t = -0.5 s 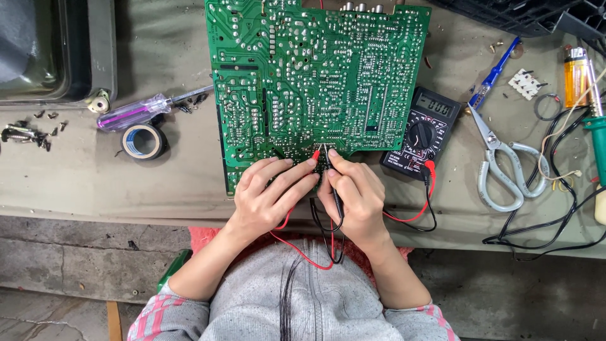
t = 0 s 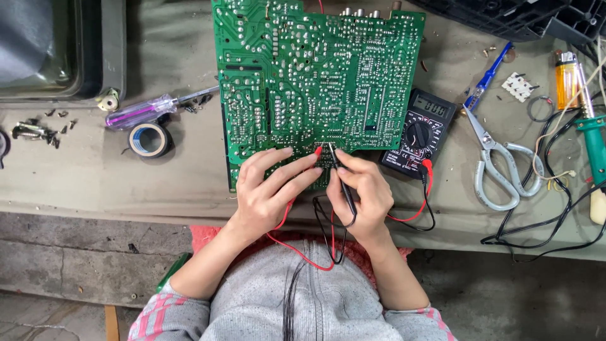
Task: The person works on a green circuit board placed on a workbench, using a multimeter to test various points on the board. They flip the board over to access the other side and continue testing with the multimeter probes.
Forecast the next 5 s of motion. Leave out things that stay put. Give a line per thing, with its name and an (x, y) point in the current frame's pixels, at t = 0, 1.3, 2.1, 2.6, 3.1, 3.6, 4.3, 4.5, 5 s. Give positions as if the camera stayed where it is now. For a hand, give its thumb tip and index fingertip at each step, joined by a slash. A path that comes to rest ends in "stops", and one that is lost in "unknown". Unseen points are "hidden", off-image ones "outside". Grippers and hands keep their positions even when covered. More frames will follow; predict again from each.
red multimeter probe: (314, 157) (318, 151) (322, 153) (322, 151) (320, 151) (319, 157) (305, 248) (371, 251) (550, 128)
black multimeter probe: (343, 184) (335, 178) (345, 181) (341, 178) (337, 180) (336, 185) (320, 263) (360, 241) (453, 188)
left hand: (298, 186)/(320, 168) (307, 177)/(328, 161) (310, 178)/(328, 168) (313, 173)/(329, 164) (313, 173)/(326, 166) (311, 186)/(322, 173) (282, 285)/(304, 270) (280, 311)/(309, 285) (226, 229)/(246, 229)
right hand: (334, 170)/(338, 174) (331, 164)/(333, 168) (339, 162)/(342, 169) (334, 161)/(338, 168) (332, 163)/(334, 169) (331, 168)/(335, 172) (308, 249)/(304, 231) (358, 240)/(371, 236) (569, 143)/(559, 104)

